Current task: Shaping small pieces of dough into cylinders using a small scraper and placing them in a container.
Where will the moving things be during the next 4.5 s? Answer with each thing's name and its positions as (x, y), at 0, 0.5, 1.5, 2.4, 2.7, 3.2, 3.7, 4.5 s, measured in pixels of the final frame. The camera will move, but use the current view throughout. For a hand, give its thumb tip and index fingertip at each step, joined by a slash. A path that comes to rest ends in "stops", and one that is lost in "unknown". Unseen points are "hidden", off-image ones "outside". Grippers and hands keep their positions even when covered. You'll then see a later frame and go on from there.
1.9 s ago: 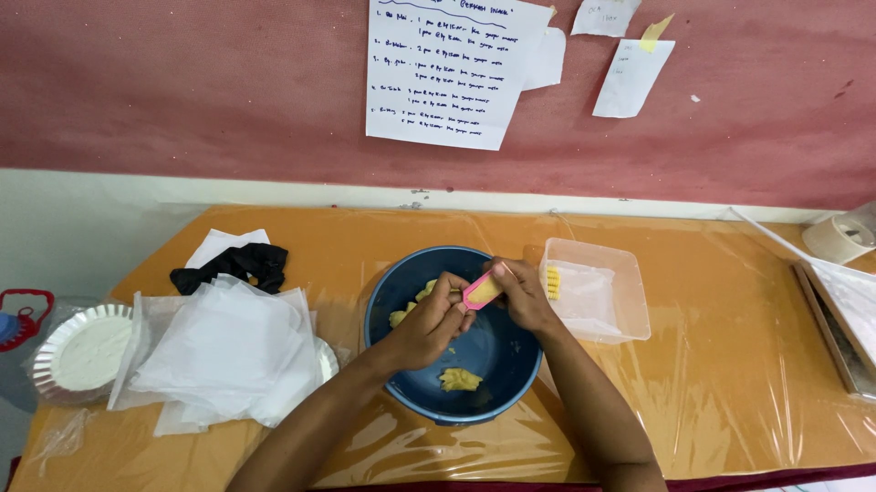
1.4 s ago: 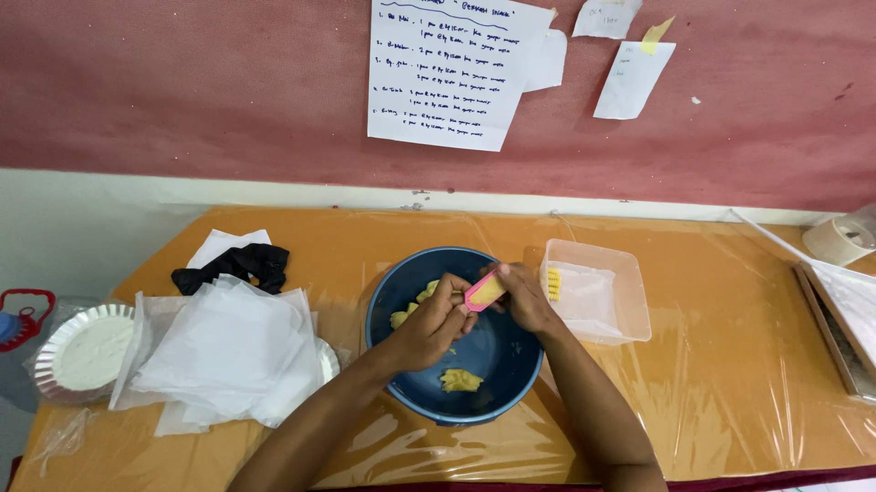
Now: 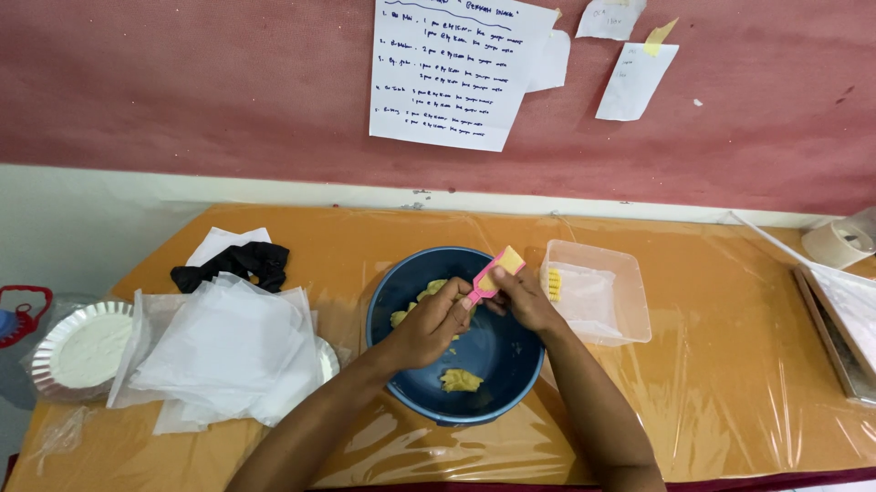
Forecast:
small yellow dough piece: (502, 268) (502, 265) (495, 268) (488, 257) (490, 259) (491, 261) stops
right hand: (496, 266)/(493, 296) (489, 269)/(490, 304) (479, 295)/(481, 307) (474, 280)/(513, 225) (469, 281)/(507, 226) (467, 284)/(508, 228) (463, 288)/(501, 225) (472, 273)/(502, 221)

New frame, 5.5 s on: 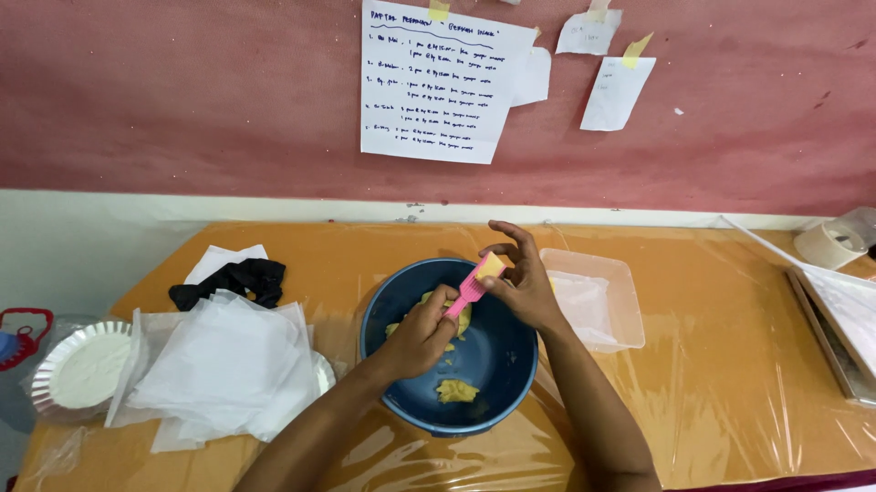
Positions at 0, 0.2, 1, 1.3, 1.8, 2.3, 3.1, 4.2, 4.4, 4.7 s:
pink ridged scraper: (474, 286) (473, 285) (478, 293) (479, 291) (470, 285) (476, 286) (475, 280) (433, 249) (422, 250) (421, 255)
small yellow dough piece: (491, 268) (489, 270) (501, 277) (502, 273) (493, 266) (503, 260) (551, 299) (549, 313) stops
left hand: (450, 319)/(464, 308) (449, 318)/(463, 308) (448, 317)/(464, 311) (449, 317)/(465, 311) (442, 315)/(458, 309) (447, 319)/(460, 306) (447, 314)/(461, 305) (427, 290)/(438, 278) (422, 290)/(432, 281) (421, 296)/(431, 293)
right hand: (478, 281)/(498, 226) (479, 298)/(501, 223) (488, 295)/(515, 215) (500, 284)/(512, 244) (483, 278)/(498, 268) (503, 267)/(503, 261) (552, 309)/(555, 304) (473, 364)/(459, 347) (452, 406)/(435, 373) (455, 392)/(443, 376)

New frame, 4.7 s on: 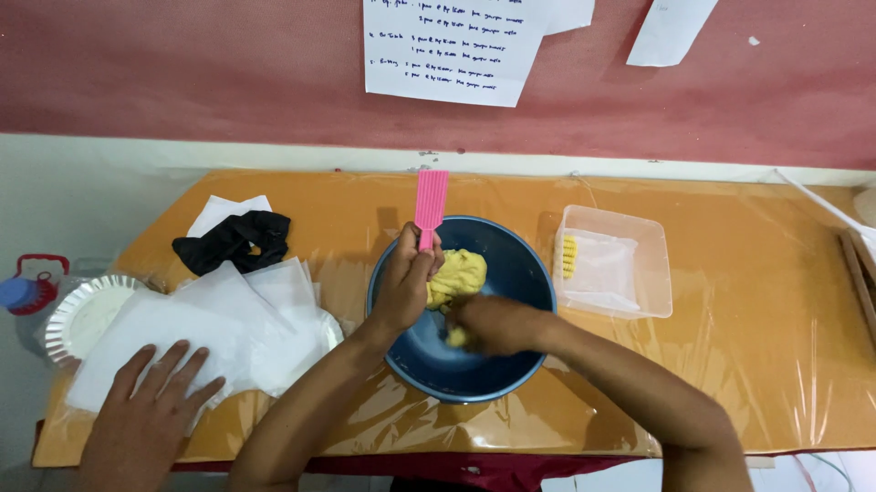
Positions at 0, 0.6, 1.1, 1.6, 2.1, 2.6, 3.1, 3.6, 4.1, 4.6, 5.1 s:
pink ridged scraper: (430, 206) (445, 240) (436, 233) (438, 236) (397, 225) (406, 224) (426, 233) (419, 234) (414, 214) (467, 246) (475, 253)
flat lump of yellow dough: (457, 336) (471, 265) (467, 264) (464, 267) (436, 250) (451, 249) (459, 259) (458, 260) (442, 255) (472, 348) (472, 348)
small yellow dough piece: hidden hidden hidden hidden (522, 227) (492, 253) (491, 259) (502, 260) (511, 228) (526, 226) (477, 255)
left hand: (429, 252)/(440, 248) (479, 279)/(448, 276) (476, 272)/(461, 266) (473, 274)/(449, 274) (445, 252)/(416, 260) (455, 251)/(425, 260) (468, 266)/(458, 258) (461, 262)/(444, 262) (455, 259)/(427, 262) (476, 298)/(447, 290) (480, 284)/(456, 301)
right hand: (463, 349)/(452, 332) (479, 268)/(483, 249) (480, 269)/(481, 250) (479, 270)/(488, 258) (520, 230)/(528, 227) (484, 260)/(493, 249) (478, 262)/(488, 252) (484, 259)/(500, 254) (509, 229)/(525, 229) (524, 230)/(540, 225) (474, 268)/(475, 265)

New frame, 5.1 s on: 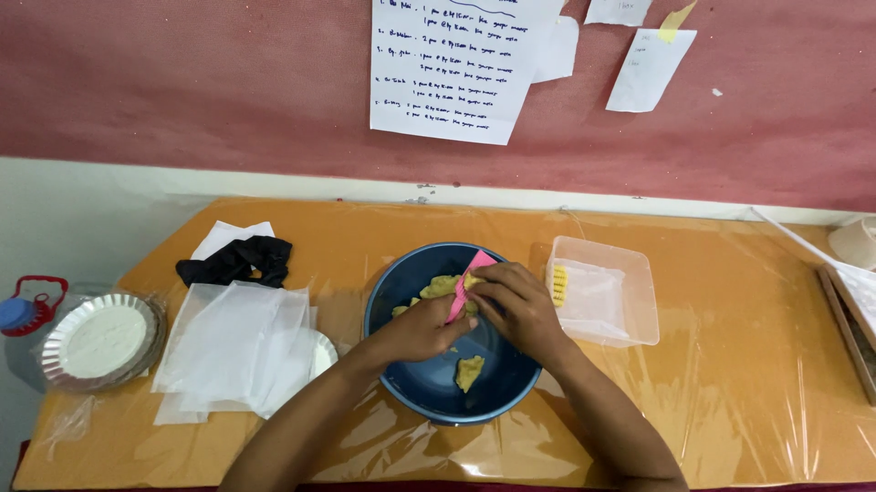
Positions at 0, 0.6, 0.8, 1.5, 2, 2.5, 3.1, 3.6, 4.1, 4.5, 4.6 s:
pink ridged scraper: (471, 279) (471, 284) (470, 277) (473, 277) (474, 279) (476, 276) (486, 288) (487, 289) (492, 290) stops
small yellow dough piece: (472, 280) (475, 285) (489, 275) (496, 280) (473, 286) (481, 282) (487, 289) (487, 295) (494, 292) stops
left hand: (475, 309)/(452, 325) (475, 310)/(454, 327) (476, 310)/(457, 334) (475, 314)/(455, 336) (482, 314)/(469, 337) (481, 316)/(464, 337) (483, 322)/(457, 341) (484, 316)/(459, 337) (489, 331)/(465, 351) (492, 339)/(470, 358) (491, 340)/(469, 359)
right hand: (470, 292)/(471, 289) (472, 289)/(470, 281) (484, 280)/(485, 270) (489, 289)/(499, 275) (470, 293)/(472, 286) (475, 287)/(488, 281) (480, 296)/(482, 279) (481, 286)/(485, 283) (487, 285)/(481, 311) (486, 292)/(489, 316) (485, 292)/(490, 316)

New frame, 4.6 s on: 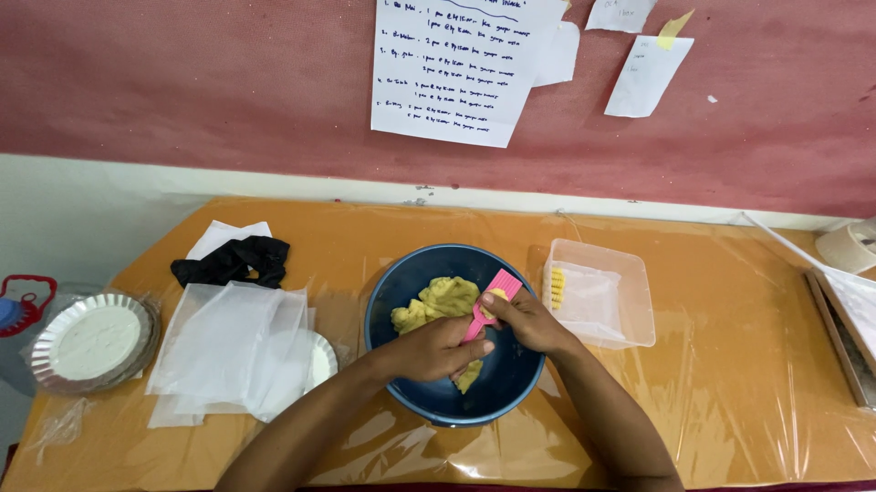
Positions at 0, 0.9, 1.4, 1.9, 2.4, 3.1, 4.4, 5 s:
pink ridged scraper: (493, 298) (495, 300) (492, 294) (495, 297) (498, 299) (494, 298) (480, 273) (458, 283)
small yellow dough piece: (494, 301) (495, 300) (490, 297) (492, 300) (496, 301) (493, 301) (480, 275) (462, 286)
left hand: (490, 342)/(468, 362) (486, 344)/(485, 357) (487, 340)/(500, 348) (484, 343)/(494, 347) (482, 344)/(495, 336) (485, 343)/(491, 345) (490, 339)/(479, 300) (468, 296)/(458, 269)
right hand: (482, 294)/(487, 319) (474, 300)/(482, 322) (482, 298)/(488, 327) (469, 303)/(476, 325) (478, 300)/(482, 313) (478, 302)/(492, 283) (483, 290)/(479, 284) (469, 301)/(464, 297)

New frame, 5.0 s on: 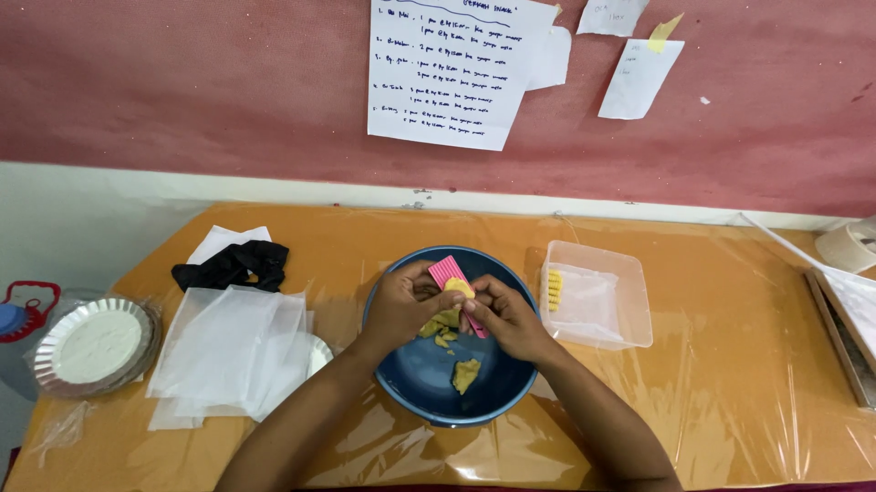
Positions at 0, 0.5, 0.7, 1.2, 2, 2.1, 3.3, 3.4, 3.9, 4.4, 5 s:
left hand: (465, 298)/(455, 271) (463, 291)/(453, 289) (461, 291)/(453, 284) (457, 290)/(444, 291) (455, 283)/(444, 270) (452, 282)/(441, 271) (457, 290)/(457, 259) (458, 291)/(456, 256) (455, 287)/(455, 265) (450, 279)/(455, 266) (460, 300)/(453, 274)

